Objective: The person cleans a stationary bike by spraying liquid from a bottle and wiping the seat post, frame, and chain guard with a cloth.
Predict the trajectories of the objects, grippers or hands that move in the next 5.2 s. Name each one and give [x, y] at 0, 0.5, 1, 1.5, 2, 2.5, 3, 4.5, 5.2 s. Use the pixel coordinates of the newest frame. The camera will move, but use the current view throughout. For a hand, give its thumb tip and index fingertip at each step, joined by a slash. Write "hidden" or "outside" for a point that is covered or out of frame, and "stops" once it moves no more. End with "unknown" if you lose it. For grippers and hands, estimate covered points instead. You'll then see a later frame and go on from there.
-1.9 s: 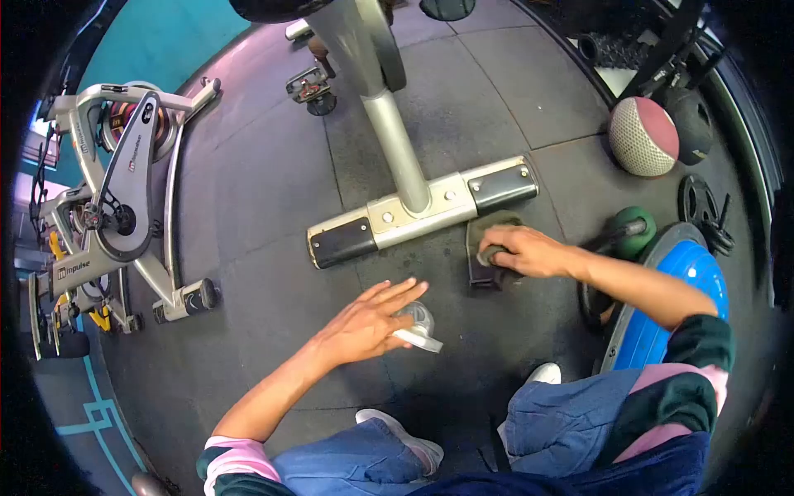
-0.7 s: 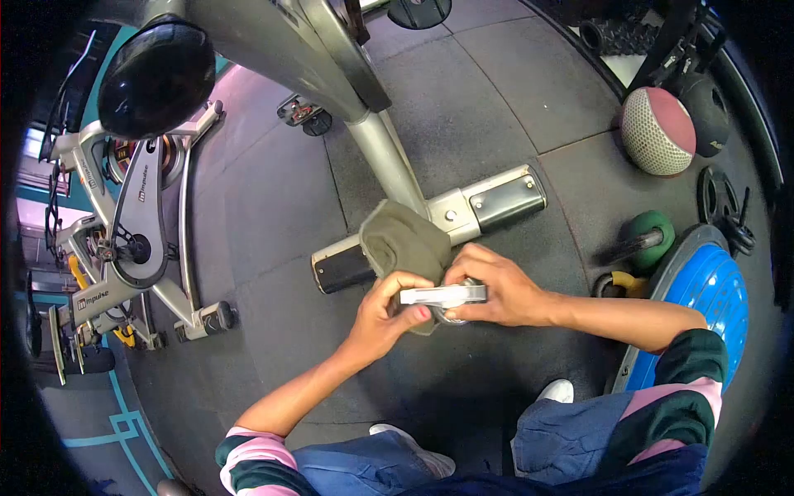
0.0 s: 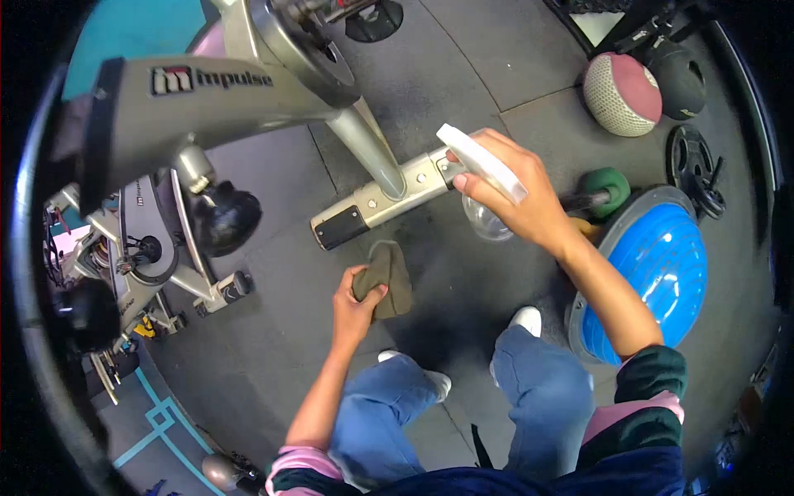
clear spray bottle with white trigger: [488, 201] [681, 161] outside hidden outside [376, 491] outside [365, 432] [433, 294]
olive green cloth: [385, 280] [454, 387] [407, 368] [407, 385] [408, 400] [424, 393] [379, 342] [383, 344] [351, 354]
left hand: [384, 287]/[372, 271] [436, 398]/[417, 377] [386, 388]/[370, 361] [336, 387]/[314, 360] [401, 411]/[374, 387] [409, 390]/[389, 376] [379, 341]/[357, 331] [362, 342]/[341, 334] [332, 363]/[315, 356]
right hand: [456, 184]/[459, 160] [658, 80]/[618, 85] unknown

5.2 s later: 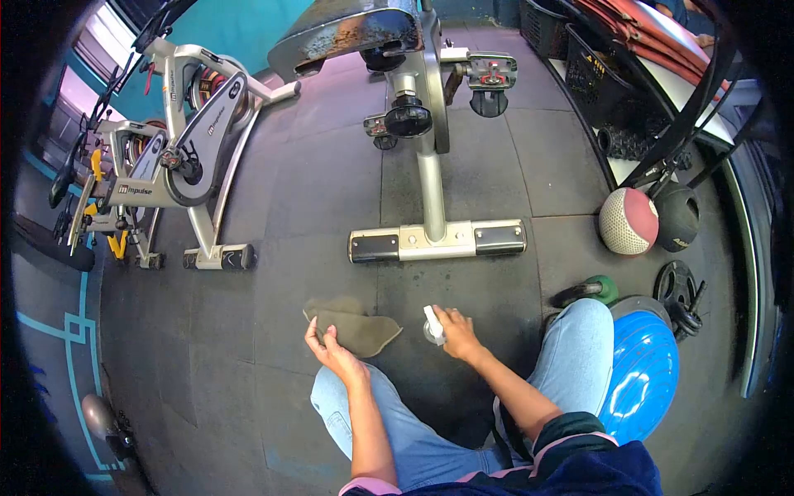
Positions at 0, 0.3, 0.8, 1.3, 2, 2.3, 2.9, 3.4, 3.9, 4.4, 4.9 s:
olive green cloth: [352, 331] [344, 295] [491, 86] [473, 106] [431, 84] [413, 161] [436, 101] [438, 176] [436, 5] [454, 95] [434, 136]
left hand: [330, 330]/[316, 318] [316, 310]/[305, 279] [372, 154]/[347, 120] [420, 115]/[398, 93] [402, 130]/[390, 102] [380, 140]/[366, 100] [404, 126]/[394, 105] [396, 131]/[389, 108] [407, 131]/[390, 113] [402, 132]/[387, 109] [374, 130]/[379, 112]
right hand: [443, 338]/[435, 309] [397, 313]/[400, 239] outside [439, 12]/[415, 5] [443, 93]/[428, 62] [388, 91]/[407, 91] [416, 75]/[446, 48] [369, 71]/[411, 47] outside outside [386, 129]/[400, 105]

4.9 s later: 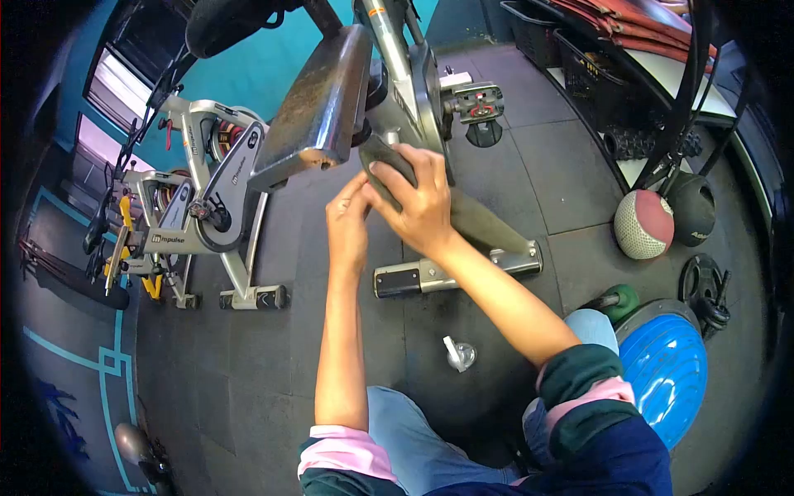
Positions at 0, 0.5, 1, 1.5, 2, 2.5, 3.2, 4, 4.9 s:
olive green cloth: [416, 188] [450, 249] [396, 170] [388, 164] [385, 140] [391, 137] [384, 128] [398, 165] [404, 196]
left hand: [367, 187]/[372, 168] [447, 282]/[432, 255] [372, 172]/[377, 155] [365, 155]/[370, 145] [354, 136]/[341, 135] [362, 133]/[360, 126] [352, 127]/[359, 111] [364, 153]/[370, 143] [357, 217]/[331, 200]
right hand: [373, 189]/[381, 166] [473, 178]/[465, 174] [392, 182]/[410, 145] [393, 136]/[396, 122] [381, 116]/[391, 92] [406, 93]/[423, 75] [398, 104]/[395, 84] [422, 148]/[417, 140] [430, 169]/[452, 141]

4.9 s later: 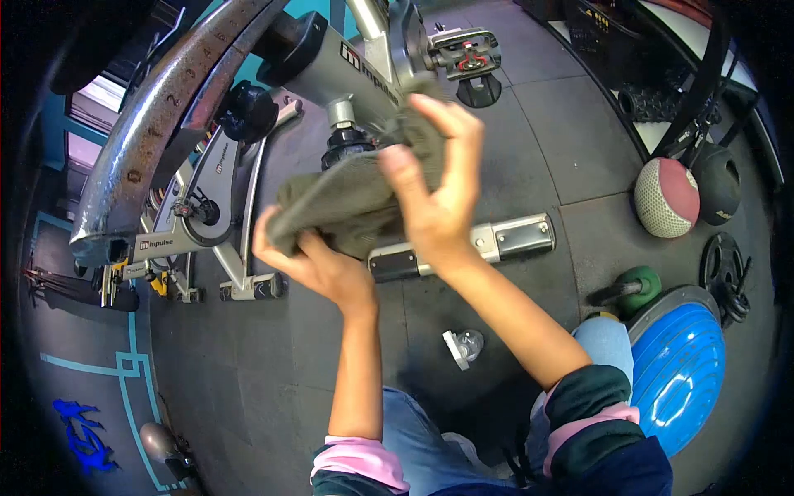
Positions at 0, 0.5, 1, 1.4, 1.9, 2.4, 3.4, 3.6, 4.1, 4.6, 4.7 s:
clear spray bottle with white trigger: [464, 347] [464, 347] [464, 347] [464, 347] [464, 347] [464, 347] [464, 347] [464, 347] [464, 347] [452, 341] [458, 325]
olive green cloth: [356, 192] [349, 187] [328, 170] [367, 221] [327, 163] [398, 271] [468, 204] [444, 209] [326, 336] [355, 349] [355, 350]
left hand: [302, 225]/[269, 206] [314, 185]/[322, 166] [311, 158]/[318, 140] [331, 219]/[349, 201] [301, 167]/[322, 139] [350, 266]/[360, 245] [385, 317]/[385, 307] [406, 309]/[386, 289] [285, 345]/[291, 326] [321, 356]/[328, 341] [321, 352]/[327, 336]
right hand: [387, 151]/[419, 105] [366, 137]/[375, 138] [327, 146]/[342, 129] [378, 146]/[385, 152] [326, 172]/[344, 140] [416, 239]/[427, 198] [484, 216]/[474, 201] [446, 222]/[435, 203] [490, 347]/[473, 295] [443, 358]/[440, 321] [445, 332]/[448, 298]

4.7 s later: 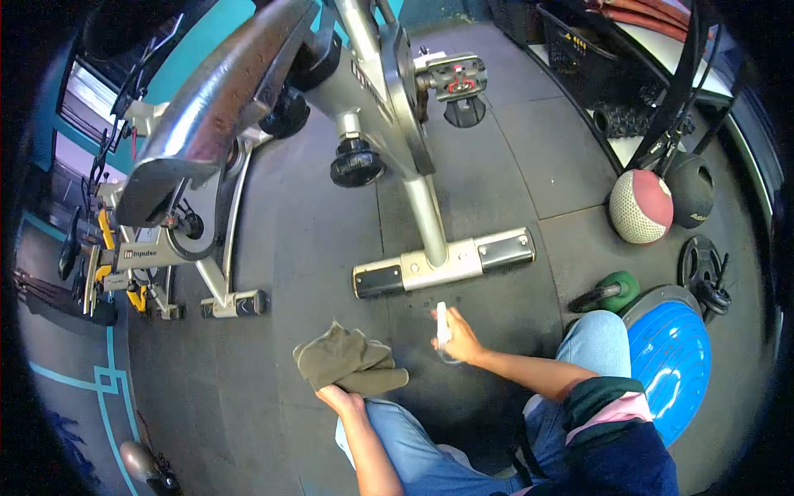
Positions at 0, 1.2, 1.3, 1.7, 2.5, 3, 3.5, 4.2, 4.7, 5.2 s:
clear spray bottle with white trigger: [445, 335] [453, 256] [450, 278] [447, 321] stops
olive green cloth: [346, 361] [346, 361] [347, 360] [348, 359] [449, 187] [405, 127] [394, 110] [413, 179] [431, 181] [401, 95]
left hand: [312, 363]/[317, 348] [312, 366]/[320, 352] [313, 364]/[321, 351] [314, 363]/[321, 348] [302, 239]/[299, 202] [347, 140]/[310, 101] [347, 141]/[312, 99] [346, 140]/[308, 100] [344, 142]/[308, 100] [346, 147]/[308, 103]
right hand: [433, 342]/[435, 309] [421, 221]/[439, 218] [422, 269]/[436, 245] [448, 331]/[438, 306] [459, 148]/[472, 123] [408, 140]/[401, 112] [394, 133]/[382, 105] [422, 202]/[405, 189] [441, 184]/[435, 155] [403, 116]/[403, 112]

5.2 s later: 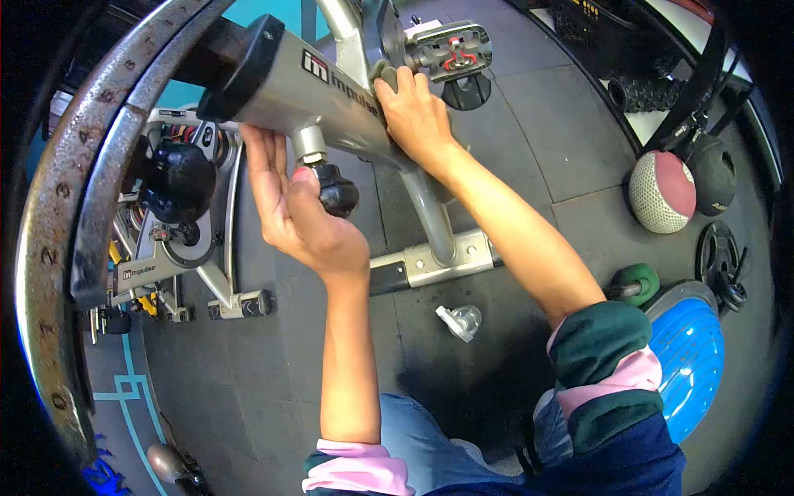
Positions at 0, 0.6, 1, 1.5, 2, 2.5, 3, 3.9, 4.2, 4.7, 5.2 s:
clear spray bottle with white trigger: [462, 322] [462, 322] [462, 322] [462, 322] [462, 322] [462, 322] [456, 321] [453, 367] [474, 393] [608, 396] [647, 285]
olive green cloth: [386, 78] [393, 80] [416, 134] [418, 154] [481, 274] [414, 382] [383, 375] [423, 396] [455, 466] outside hidden
left hand: [304, 175]/[251, 120] [303, 170]/[254, 119] [307, 170]/[251, 121] [303, 170]/[249, 119] [298, 171]/[266, 131] [402, 371]/[372, 350] [345, 367]/[347, 358] [402, 401]/[393, 385] [413, 441]/[422, 445] [114, 475]/[180, 417] [137, 467]/[150, 414]
right hand: [390, 103]/[390, 98] [397, 102]/[388, 86] [428, 154]/[407, 128] [433, 165]/[406, 134] [467, 260]/[458, 219] [457, 348]/[455, 296] [450, 339]/[452, 307] [451, 384]/[446, 365] [475, 419]/[472, 396] [612, 412]/[620, 394] [669, 302]/[671, 272]

